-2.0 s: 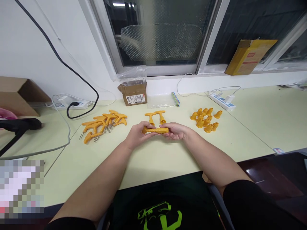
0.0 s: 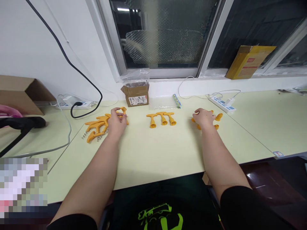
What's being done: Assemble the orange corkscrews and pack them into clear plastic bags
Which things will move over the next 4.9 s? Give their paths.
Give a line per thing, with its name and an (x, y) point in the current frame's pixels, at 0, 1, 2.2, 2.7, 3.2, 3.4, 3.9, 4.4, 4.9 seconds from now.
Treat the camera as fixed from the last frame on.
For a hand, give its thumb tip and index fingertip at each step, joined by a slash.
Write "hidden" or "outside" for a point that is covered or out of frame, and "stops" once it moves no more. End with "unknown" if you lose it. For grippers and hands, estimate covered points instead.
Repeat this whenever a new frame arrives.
orange T-handle corkscrew: (123, 112) (142, 126) (147, 127) (144, 125) (149, 130) (151, 132) (179, 113) (176, 115) (176, 115)
orange corkscrew sleeve: (195, 118) (167, 122) (161, 130) (159, 126) (164, 138) (167, 136) (183, 118) (180, 122) (180, 122)
orange T-handle corkscrew: hidden (124, 120) (124, 120) (124, 120) (124, 120) (124, 120) (126, 121) (129, 121) (133, 115)
left hand: (127, 116)/(121, 109) (146, 125)/(141, 123) (158, 132)/(147, 126) (155, 126)/(143, 124) (160, 135)/(151, 129) (152, 126)/(148, 120) (127, 125)/(127, 121) (128, 125)/(130, 120) (135, 117)/(131, 109)
right hand: (194, 115)/(195, 113) (166, 126)/(166, 122) (159, 127)/(161, 132) (158, 130)/(161, 125) (159, 133)/(160, 132) (162, 132)/(163, 130) (181, 120)/(182, 118) (185, 113)/(185, 112) (200, 119)/(201, 118)

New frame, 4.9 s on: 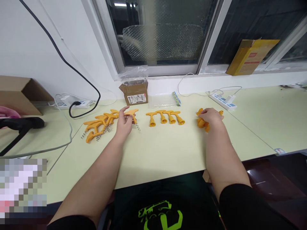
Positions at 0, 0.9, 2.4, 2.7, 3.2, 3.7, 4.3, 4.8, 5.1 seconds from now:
orange T-handle corkscrew: (132, 114) (136, 123) (146, 122) (150, 126) (147, 116) (150, 114) (143, 117) stops
orange corkscrew sleeve: (201, 123) (188, 120) (164, 122) (166, 126) (162, 124) (151, 126) (142, 124) (145, 123) (145, 124)
left hand: (134, 116)/(129, 107) (141, 121)/(138, 120) (152, 125)/(150, 122) (154, 130)/(153, 127) (150, 123)/(139, 113) (151, 121)/(147, 118) (145, 125)/(145, 122) (149, 127)/(147, 120) (144, 124)/(141, 117)
right hand: (200, 117)/(202, 115) (190, 118)/(191, 116) (161, 123)/(162, 122) (162, 123)/(163, 128) (160, 119)/(160, 122) (153, 130)/(153, 127) (173, 115)/(172, 114) (198, 113)/(201, 114) (198, 117)/(203, 114)

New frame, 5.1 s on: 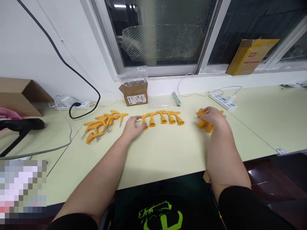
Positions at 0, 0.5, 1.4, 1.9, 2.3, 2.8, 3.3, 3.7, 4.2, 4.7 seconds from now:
orange T-handle corkscrew: (108, 117) (110, 117) (116, 112) (133, 119) (142, 122) (145, 121) (142, 123) (144, 126) (165, 109) (167, 113)
orange corkscrew sleeve: (201, 124) (196, 118) (188, 107) (164, 119) (160, 122) (161, 123) (160, 123) (162, 126) (173, 115) (169, 120)
left hand: (144, 124)/(141, 118) (123, 124)/(120, 121) (124, 116)/(123, 116) (143, 118)/(138, 114) (151, 120)/(146, 116) (152, 123)/(148, 112) (154, 125)/(144, 123) (156, 129)/(145, 125) (135, 120)/(132, 115) (116, 125)/(117, 122)

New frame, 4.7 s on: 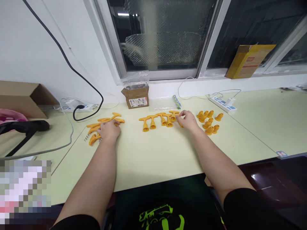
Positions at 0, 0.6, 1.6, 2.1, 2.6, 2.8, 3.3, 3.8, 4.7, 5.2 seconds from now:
orange T-handle corkscrew: (93, 139) (104, 134) (91, 121) (88, 118) (105, 118) (109, 119) (111, 121) (111, 121) (140, 123) (146, 126)
orange corkscrew sleeve: (202, 119) (201, 119) (194, 107) (192, 107) (191, 107) (191, 108) (190, 108) (190, 108) (163, 123) (162, 124)
left hand: (118, 127)/(119, 125) (121, 118)/(118, 110) (100, 120)/(90, 115) (95, 118)/(84, 114) (107, 121)/(108, 116) (110, 121)/(111, 117) (112, 120)/(109, 119) (115, 117)/(109, 117) (137, 115)/(141, 120) (145, 117)/(147, 122)
right hand: (177, 116)/(180, 117) (202, 119)/(202, 115) (195, 107)/(196, 105) (192, 108)/(193, 105) (192, 108)/(192, 106) (192, 109)/(192, 106) (191, 109)/(192, 106) (191, 109)/(191, 106) (161, 127)/(161, 122) (160, 127)/(160, 124)

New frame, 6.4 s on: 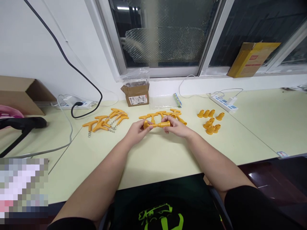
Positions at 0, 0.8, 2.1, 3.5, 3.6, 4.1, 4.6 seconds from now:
orange T-handle corkscrew: (147, 125) (147, 126) (156, 116) stops
orange corkscrew sleeve: (165, 124) (165, 126) (156, 126) stops
orange T-handle corkscrew: (115, 114) (115, 114) (114, 114) (108, 103) (112, 103) (136, 110) (133, 114)
left hand: (153, 127)/(152, 125) (154, 128)/(154, 125) (121, 125)/(120, 120) (114, 113)/(113, 113) (118, 112)/(117, 113) (142, 121)/(133, 111) (144, 123)/(141, 115)
right hand: (163, 129)/(163, 123) (162, 123)/(164, 124) (159, 132)/(157, 124) (189, 112)/(193, 106) (189, 114)/(194, 109) (190, 116)/(196, 109) (192, 115)/(194, 108)

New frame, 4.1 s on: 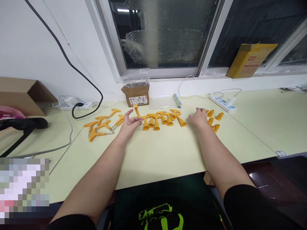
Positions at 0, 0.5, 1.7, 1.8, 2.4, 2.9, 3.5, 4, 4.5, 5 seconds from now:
orange T-handle corkscrew: (137, 111) (133, 114) (140, 118) (143, 120) (145, 122) (144, 122) (145, 121) (158, 116) stops
orange corkscrew sleeve: hidden (195, 114) (164, 122) (163, 123) (163, 124) (161, 126) (161, 127) (164, 122) (161, 125) (161, 126)
left hand: (142, 121)/(133, 111) (144, 123)/(141, 115) (146, 120)/(143, 118) (150, 122)/(146, 121) (153, 124)/(149, 124) (152, 123)/(148, 123) (150, 125)/(145, 120) (123, 123)/(120, 119) (122, 124)/(121, 122) (120, 118)/(118, 112)
right hand: (190, 116)/(195, 110) (192, 116)/(194, 109) (162, 125)/(163, 122) (160, 126)/(161, 122) (159, 127)/(162, 125) (157, 129)/(158, 125) (161, 124)/(160, 123) (162, 126)/(161, 120) (164, 127)/(162, 123) (195, 111)/(199, 108)

